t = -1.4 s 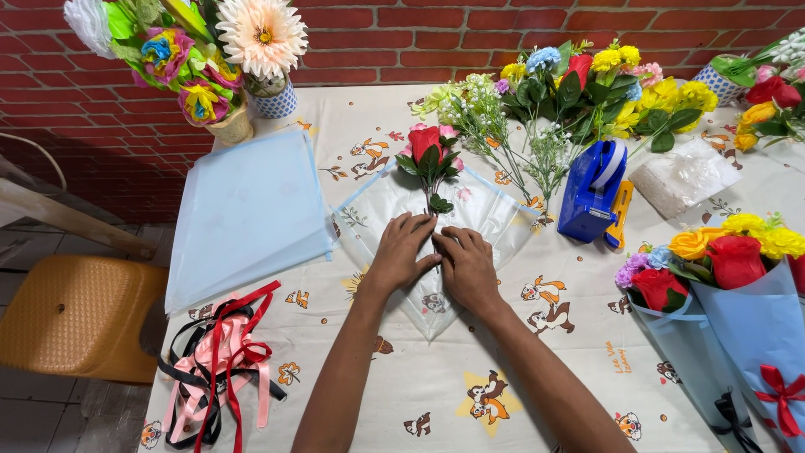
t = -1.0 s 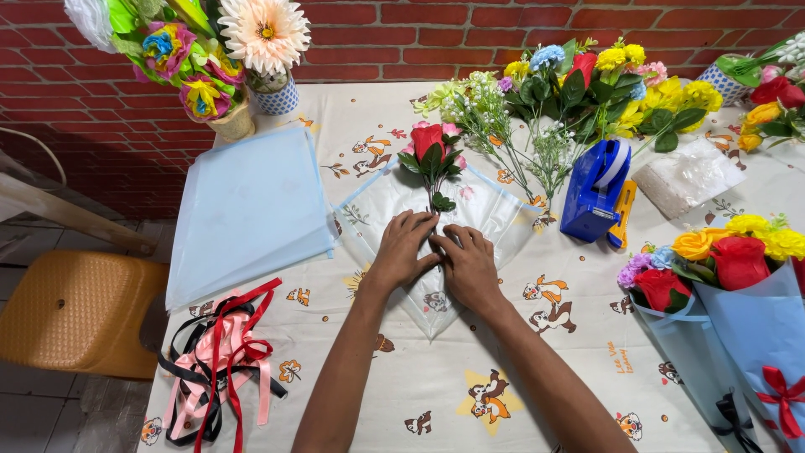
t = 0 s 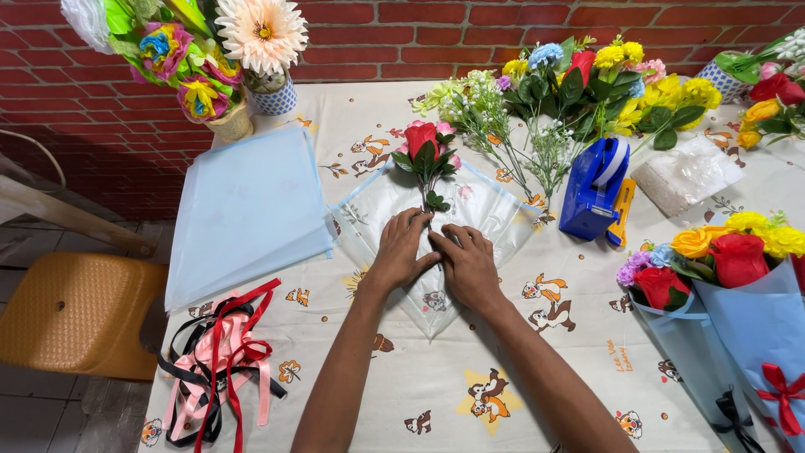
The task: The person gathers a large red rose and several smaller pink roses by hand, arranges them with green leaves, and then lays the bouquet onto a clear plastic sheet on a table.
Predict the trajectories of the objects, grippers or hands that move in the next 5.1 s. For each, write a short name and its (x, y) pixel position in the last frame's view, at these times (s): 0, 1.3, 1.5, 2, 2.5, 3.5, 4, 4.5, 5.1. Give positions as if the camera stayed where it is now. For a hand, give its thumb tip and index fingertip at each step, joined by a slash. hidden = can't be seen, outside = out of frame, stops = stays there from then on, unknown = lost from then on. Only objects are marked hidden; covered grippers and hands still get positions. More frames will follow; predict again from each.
piece of clear tape: hidden hidden hidden hidden hidden (597, 212) (601, 213) (583, 212) (438, 224)
right hand: (442, 253)/(430, 235) (444, 253)/(433, 236) (444, 254)/(433, 238) (511, 201)/(503, 216) (618, 205)/(624, 201) (593, 210)/(594, 213) (593, 221)/(596, 225) (583, 220)/(579, 214) (442, 242)/(438, 214)

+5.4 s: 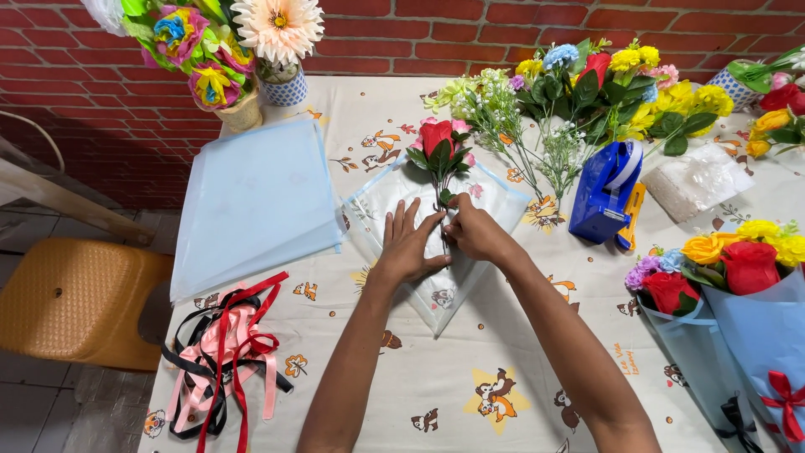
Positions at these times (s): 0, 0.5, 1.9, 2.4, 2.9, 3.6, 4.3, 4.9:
right hand: (450, 229)/(450, 209) (447, 229)/(450, 210) (443, 232)/(449, 217) (442, 229)/(451, 214) (442, 230)/(452, 215) (448, 231)/(464, 207) (441, 231)/(466, 218) (442, 230)/(461, 218)

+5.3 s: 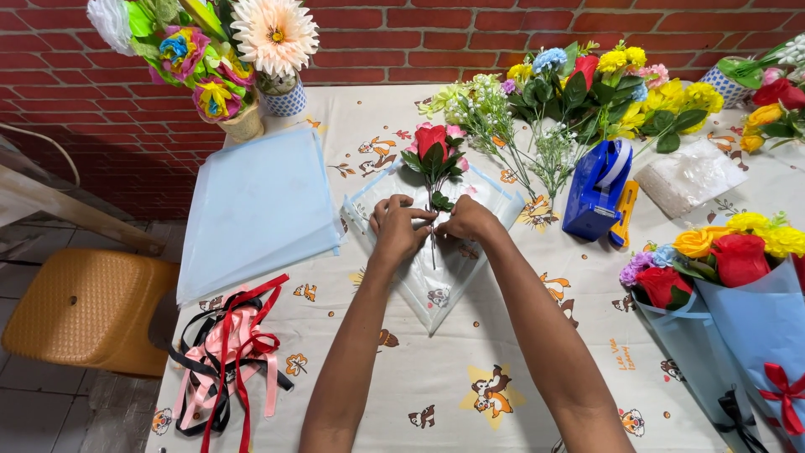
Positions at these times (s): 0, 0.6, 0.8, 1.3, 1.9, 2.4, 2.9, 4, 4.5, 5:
left hand: (428, 230)/(433, 218) (439, 230)/(409, 200) (437, 229)/(391, 184) stops
right hand: (434, 230)/(452, 220) (435, 229)/(454, 214) (438, 227)/(470, 198) (443, 228)/(461, 211) stops

